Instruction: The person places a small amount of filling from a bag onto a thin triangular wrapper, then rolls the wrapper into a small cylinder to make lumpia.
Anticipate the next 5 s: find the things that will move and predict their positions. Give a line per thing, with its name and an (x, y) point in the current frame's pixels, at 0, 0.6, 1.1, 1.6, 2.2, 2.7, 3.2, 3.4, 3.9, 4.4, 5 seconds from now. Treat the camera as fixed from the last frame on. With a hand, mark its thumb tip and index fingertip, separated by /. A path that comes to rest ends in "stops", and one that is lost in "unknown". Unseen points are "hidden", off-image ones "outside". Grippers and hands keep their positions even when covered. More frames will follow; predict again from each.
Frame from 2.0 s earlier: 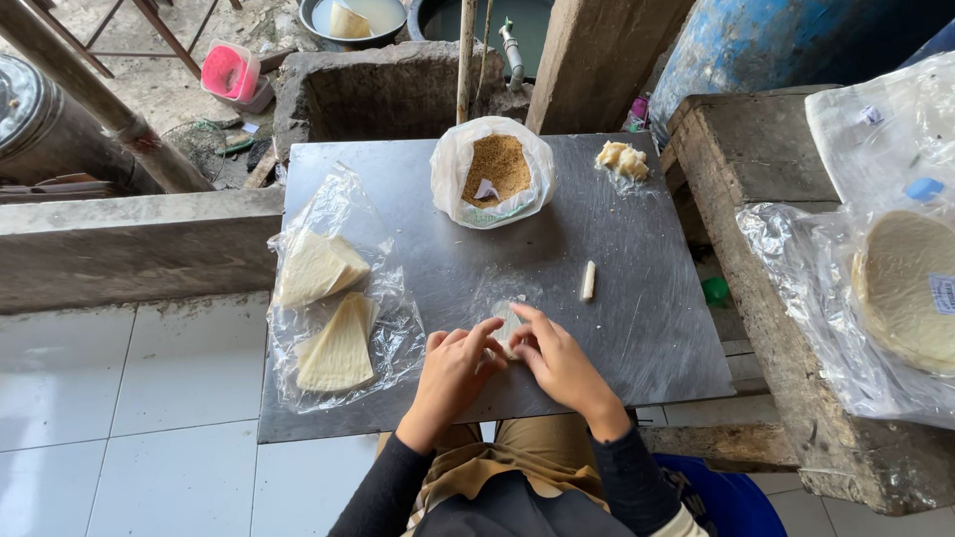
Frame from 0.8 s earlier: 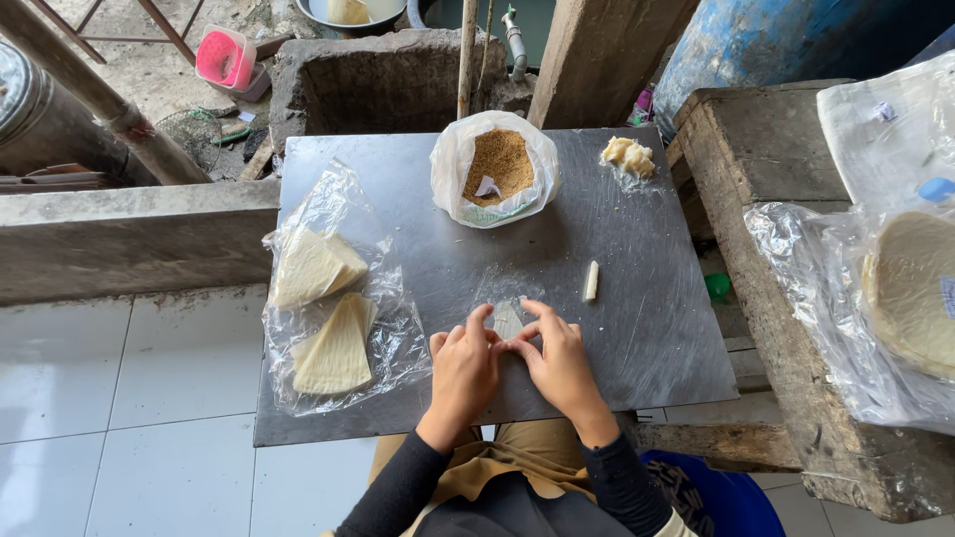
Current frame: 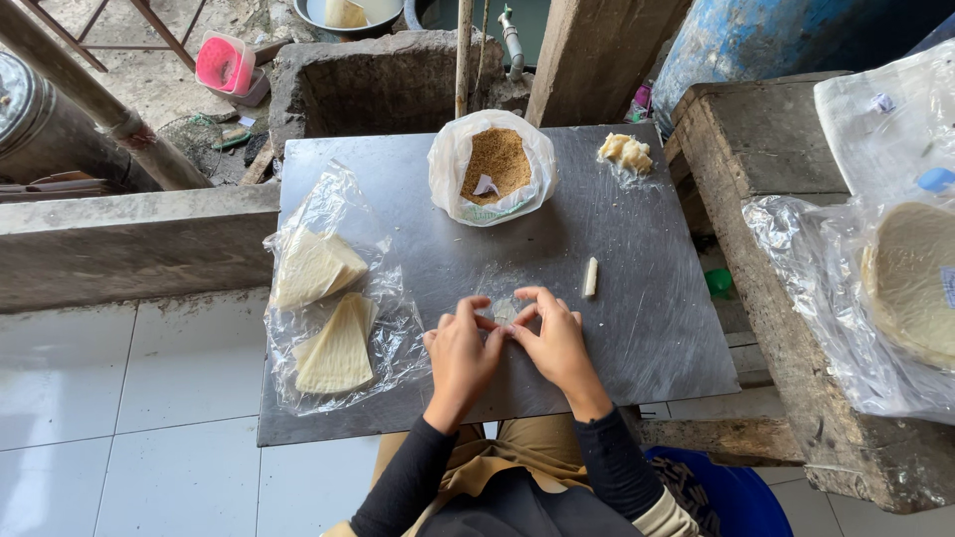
thin triangular lumpia wrapper: (504, 319) (505, 315) (508, 314) (500, 325) (520, 295) (601, 274) stops
thin triangular lumpia wrapper: (334, 354) (334, 354) (334, 354) (334, 354) (334, 354) (336, 338) (339, 332) (341, 334) (256, 359) (501, 326) (505, 338)
left hand: (499, 328)/(483, 299) (497, 318)/(485, 289) (499, 322)/(496, 294) (494, 312)/(463, 270) (385, 339)/(353, 308) (375, 378)/(350, 337) (351, 361)/(340, 333) (345, 355)/(332, 331) (241, 373)/(202, 361) (516, 357)/(525, 329) (501, 372)/(494, 342)
right hand: (512, 326)/(521, 292) (512, 318)/(517, 289) (513, 321)/(511, 290) (501, 310)/(524, 269) (528, 297)/(530, 271) (603, 272)/(627, 245) (554, 313)/(575, 273) (513, 356)/(484, 309) (423, 385)/(439, 326) (598, 329)/(608, 305) (529, 324)/(520, 290)

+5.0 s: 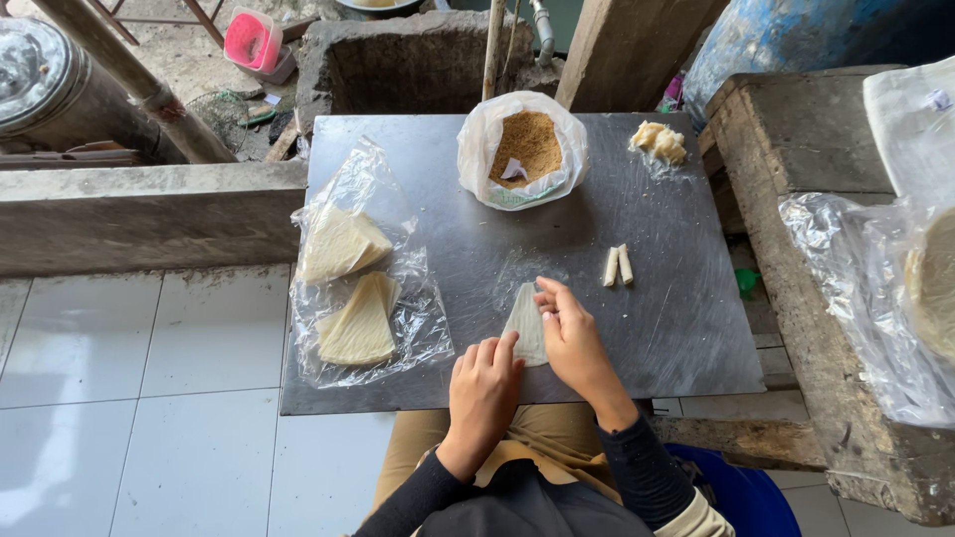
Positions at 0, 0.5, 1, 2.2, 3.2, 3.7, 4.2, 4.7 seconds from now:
small white plastic scoop: (515, 169) (515, 169) (515, 169) (515, 169) (528, 162) (535, 160) (546, 305) (551, 274)
left hand: (520, 361)/(513, 331) (511, 354)/(506, 329) (510, 353)/(505, 330) (510, 353)/(505, 332) (512, 355)/(505, 334) (511, 353)/(504, 331) (506, 357)/(492, 331) (503, 355)/(489, 325)
right hand: (549, 314)/(541, 280) (552, 313)/(523, 282) (528, 318)/(513, 283) (559, 277)/(540, 258) (514, 156)/(503, 122) (550, 158)/(562, 119) (566, 301)/(567, 262) (524, 352)/(502, 340)

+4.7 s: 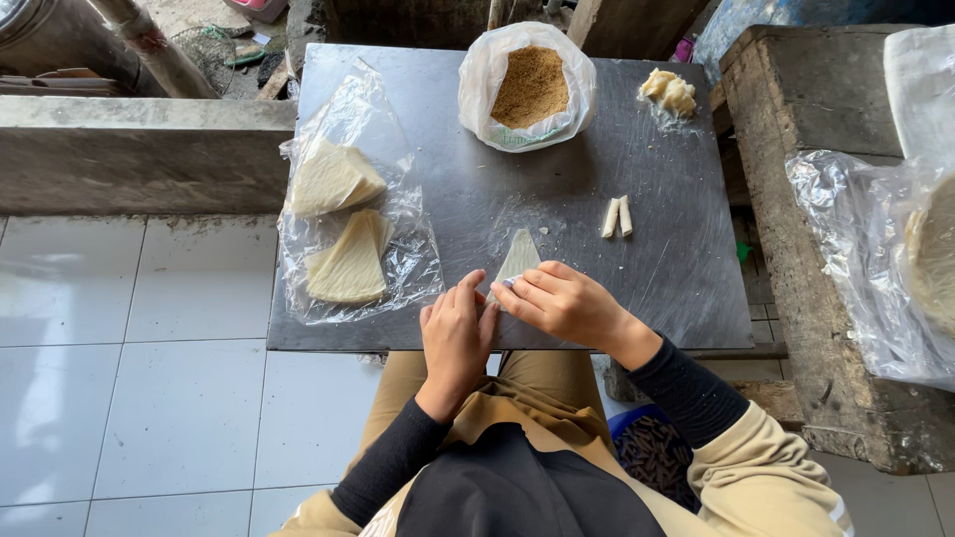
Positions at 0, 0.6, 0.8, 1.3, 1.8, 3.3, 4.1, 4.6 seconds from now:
small white plastic scoop: (547, 221) (556, 179) (548, 102) (516, 114) stops
left hand: (494, 305)/(481, 274) (494, 305)/(475, 269) (495, 308)/(479, 271) (496, 309)/(476, 267) (500, 308)/(502, 274) (516, 309)/(518, 276) (514, 287)/(519, 265) (509, 281)/(512, 237)
right hand: (515, 300)/(494, 285) (585, 178)/(586, 151) (568, 98)/(574, 70) (533, 158)/(547, 124) (550, 302)/(557, 271) (524, 309)/(529, 258) (530, 291)/(530, 255) (521, 280)/(518, 236)

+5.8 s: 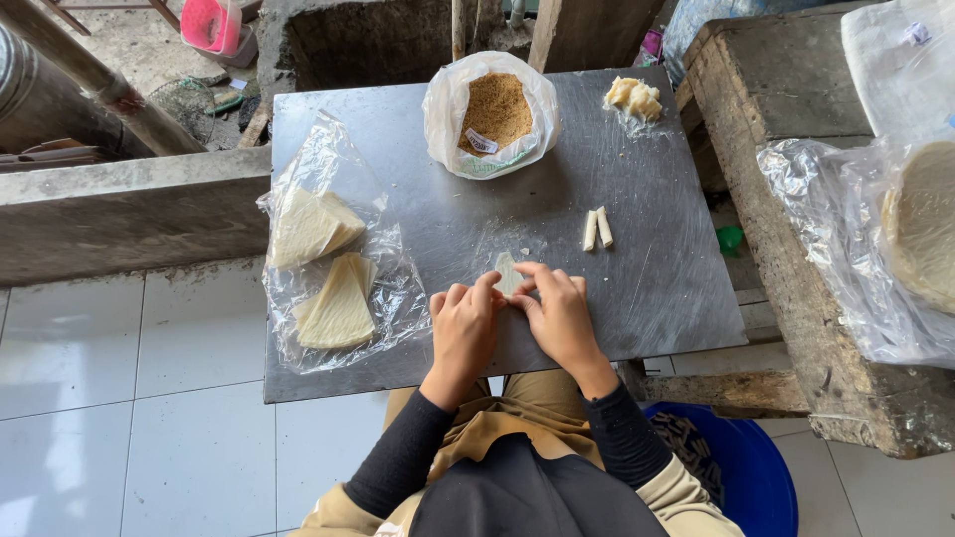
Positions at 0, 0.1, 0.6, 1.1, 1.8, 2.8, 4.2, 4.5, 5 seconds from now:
thin triangular lumpia wrapper: (507, 280) (506, 278) (505, 277) (503, 280) (508, 291) (501, 293) (606, 231) (607, 231) (596, 239)
left hand: (497, 297)/(496, 275) (496, 293)/(487, 266) (496, 289)/(490, 267) (493, 290)/(491, 272) (499, 302)/(493, 280) (496, 265)/(466, 226) (353, 433)/(298, 439) (352, 474)/(296, 482) (338, 521)/(283, 531)
right hand: (514, 296)/(516, 265) (512, 290)/(517, 261) (513, 289)/(514, 259) (513, 292)/(512, 265) (517, 299)/(512, 271) (505, 261)/(521, 230) (615, 218)/(633, 201) (619, 222)/(638, 202) (625, 219)/(646, 199)

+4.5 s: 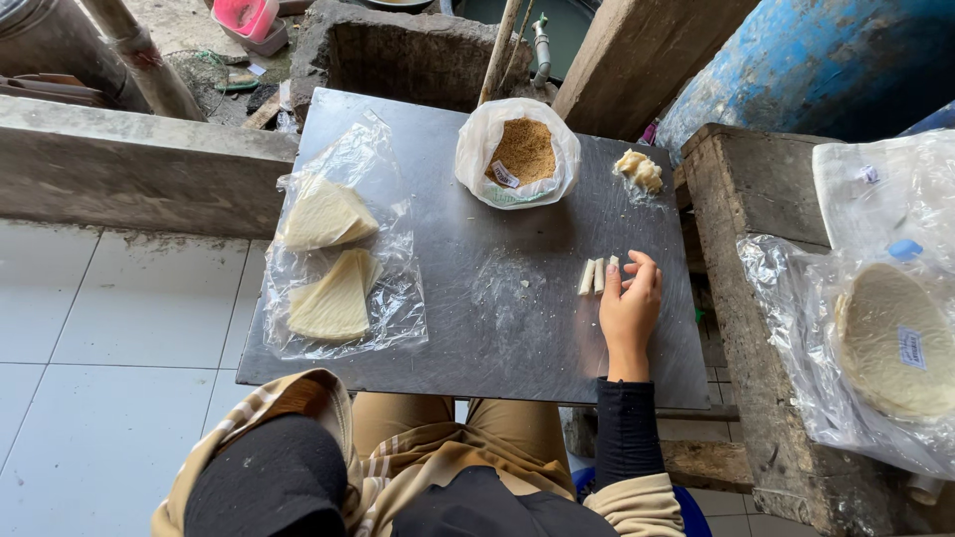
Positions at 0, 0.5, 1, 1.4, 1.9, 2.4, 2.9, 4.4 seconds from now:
thin triangular lumpia wrapper: (331, 301) (331, 301) (331, 301) (339, 303) (465, 223) (490, 312) stops
left hand: (358, 441)/(312, 433) (343, 481)/(300, 475) (324, 515)/(295, 509) (318, 431)/(317, 414) (389, 355)/(351, 323) (484, 367)/(485, 318) (479, 356)/(486, 321) (481, 354)/(485, 325)
right hand: (612, 268)/(631, 254) (618, 266)/(640, 253) (427, 314)/(424, 295) (364, 325)/(343, 311) (491, 239)/(496, 216) (518, 342)/(511, 311) (614, 177)/(598, 158) (521, 316)/(492, 288)

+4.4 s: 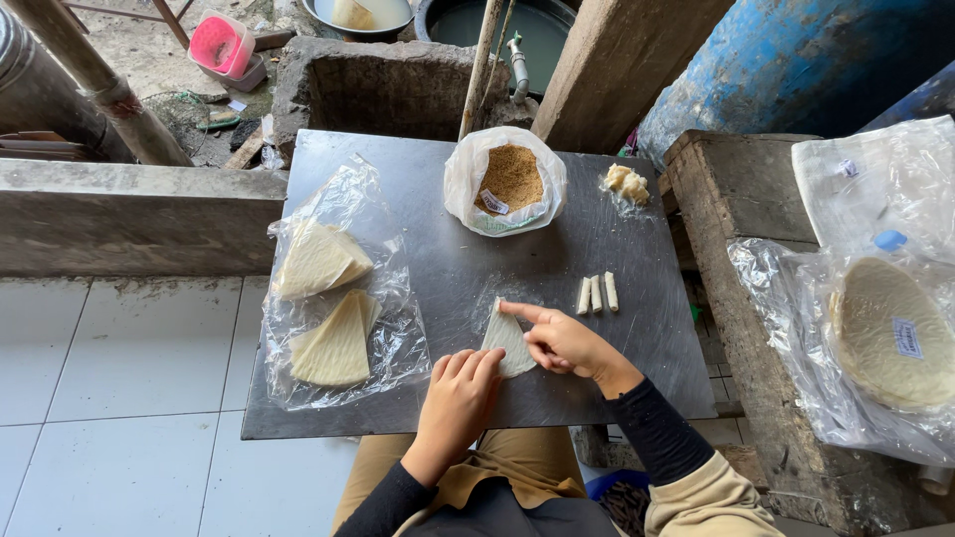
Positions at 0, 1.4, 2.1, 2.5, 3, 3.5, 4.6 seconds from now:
small white plastic scoop: (494, 201) (494, 201) (494, 183) (504, 184) (516, 184) (525, 327) (547, 217)
left hand: (497, 380)/(499, 350) (496, 378)/(500, 351) (497, 376)/(497, 348) (497, 375)/(497, 348) (494, 373)/(486, 344) (492, 373)/(479, 340) (493, 362)/(488, 329)
right hand: (531, 335)/(500, 308) (533, 240)/(526, 234) (516, 175)/(505, 146) (502, 181)/(491, 147) (531, 177)/(542, 141) (538, 319)/(541, 277) (562, 210)/(575, 181)

